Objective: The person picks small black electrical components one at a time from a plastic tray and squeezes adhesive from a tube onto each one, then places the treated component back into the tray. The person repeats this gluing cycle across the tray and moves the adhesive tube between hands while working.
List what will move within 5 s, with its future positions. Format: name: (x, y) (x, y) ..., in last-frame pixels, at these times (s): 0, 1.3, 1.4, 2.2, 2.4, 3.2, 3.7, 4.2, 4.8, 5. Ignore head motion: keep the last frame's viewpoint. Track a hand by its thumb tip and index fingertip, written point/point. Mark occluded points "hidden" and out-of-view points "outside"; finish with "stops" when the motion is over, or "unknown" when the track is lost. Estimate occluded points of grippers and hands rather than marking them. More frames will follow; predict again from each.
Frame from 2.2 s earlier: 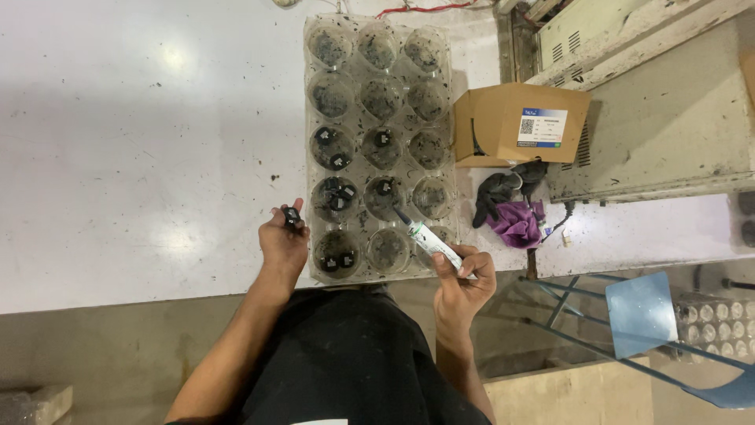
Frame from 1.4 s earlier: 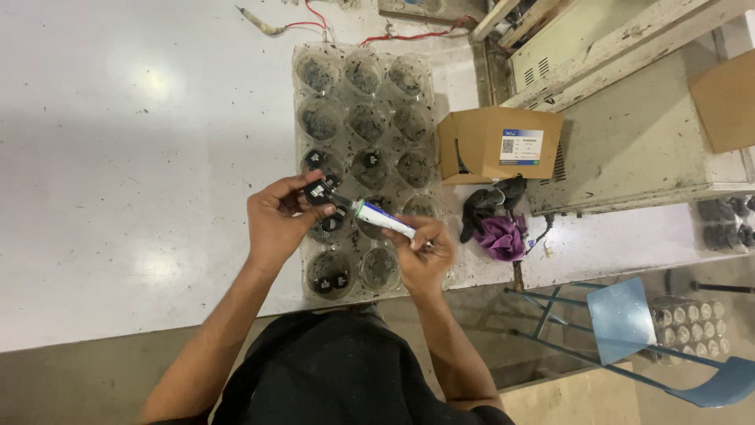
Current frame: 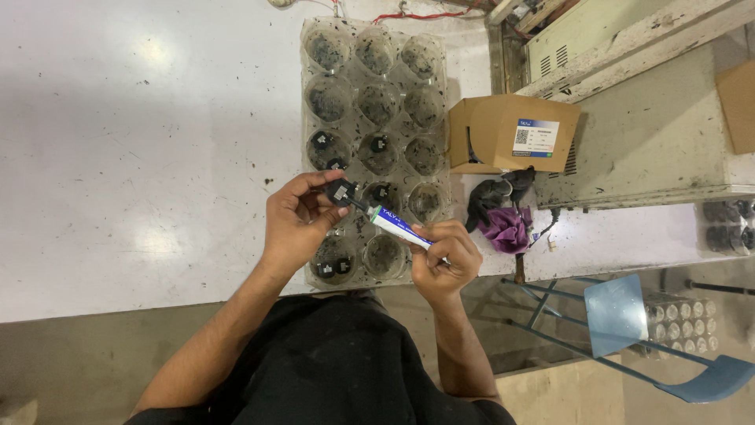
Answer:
white and blue adhesive tube: (399, 228) (411, 226) (412, 226) (425, 223) (441, 234) (441, 241) (457, 235) (429, 245) (417, 247) (413, 247)
small black electrical component: (341, 192) (362, 204) (360, 204) (350, 202) (329, 218) (334, 245) stops
small black electrical component: hidden hidden hidden hidden hidden (325, 207) (329, 205) (364, 206) (363, 202) (360, 201)
left hand: (342, 209)/(338, 179) (357, 214)/(362, 196) (356, 212)/(361, 195) (350, 213)/(348, 189) (328, 230)/(328, 208) (340, 214)/(322, 201) (336, 212)/(318, 193) (373, 223)/(366, 192) (363, 216)/(366, 184) (362, 215)/(363, 187)
right hand: (413, 235)/(432, 260) (419, 232)/(441, 259) (419, 231)/(442, 260) (429, 232)/(453, 257) (442, 240)/(465, 264) (443, 249)/(463, 273) (460, 246)/(477, 263) (432, 256)/(457, 272) (421, 253)/(445, 278) (423, 255)/(442, 282)

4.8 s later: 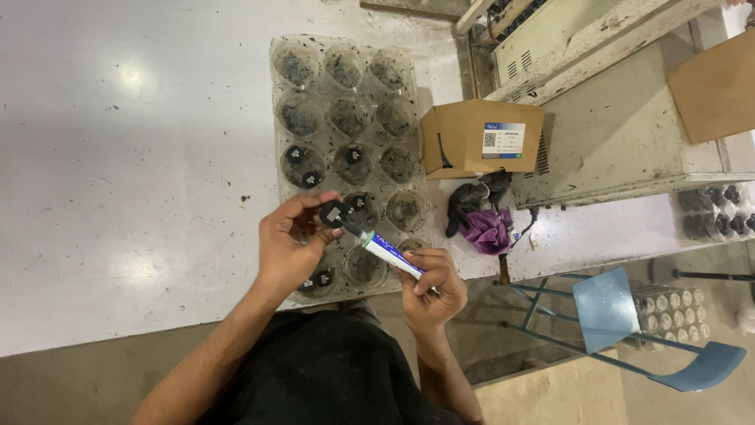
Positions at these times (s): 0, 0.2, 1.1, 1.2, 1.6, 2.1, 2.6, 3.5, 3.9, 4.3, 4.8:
white and blue adhesive tube: (390, 255) (387, 255) (388, 255) (389, 254) (395, 252) (388, 254) (399, 247) (415, 253) (421, 255) (423, 251) (381, 229)
small black electrical component: (334, 214) (331, 213) (332, 212) (332, 212) (343, 222) (338, 230) (321, 209) (309, 233) stops
small black electrical component: (306, 205) (306, 205) (306, 205) (306, 205) (306, 205) (306, 205) (306, 205) (306, 205) (306, 205) (292, 185) (325, 180)
left hand: (336, 227)/(336, 196) (334, 227)/(333, 199) (337, 228)/(334, 200) (340, 227)/(334, 199) (342, 233)/(343, 208) (334, 236)/(343, 221) (322, 219)/(315, 201) (298, 231)/(320, 220) (297, 212)/(325, 200) (315, 183)/(305, 167) (336, 192)/(326, 165)
right hand: (395, 261)/(419, 284) (397, 263)/(416, 288) (402, 263)/(421, 290) (401, 263)/(420, 289) (397, 260)/(422, 286) (399, 261)/(422, 291) (405, 255)/(428, 281) (419, 264)/(441, 287) (421, 265)/(443, 288) (426, 263)/(443, 275) (387, 240)/(408, 250)

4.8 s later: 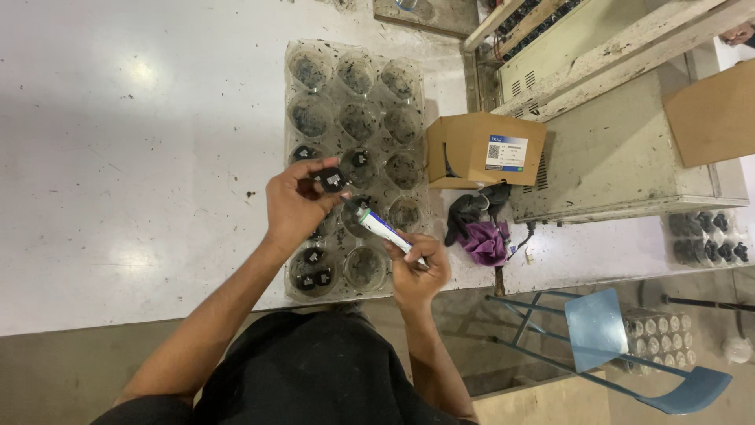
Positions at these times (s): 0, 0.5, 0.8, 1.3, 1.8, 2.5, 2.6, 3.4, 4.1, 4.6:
white and blue adhesive tube: (385, 231) (398, 244) (394, 246) (395, 250) (394, 254) (401, 256) (402, 256) (404, 257) (416, 263) (417, 264)
small black electrical component: (333, 181) (345, 199) (344, 202) (345, 207) (344, 208) (356, 226) (355, 227) (347, 226) (301, 212) hidden
left hand: (343, 193)/(335, 166) (350, 215)/(345, 183) (342, 214)/(339, 194) (348, 221)/(345, 193) (346, 222)/(341, 198) (351, 239)/(354, 217) (351, 241)/(355, 219) (341, 237)/(347, 219) (295, 217)/(302, 201) (323, 216)/(322, 202)
right hand: (390, 243)/(410, 254) (401, 253)/(421, 273) (400, 255)/(416, 274) (405, 258)/(419, 281) (406, 262)/(418, 283) (408, 263)/(425, 286) (408, 264)/(425, 288) (412, 264)/(430, 288) (418, 271)/(439, 293) (418, 272)/(438, 293)

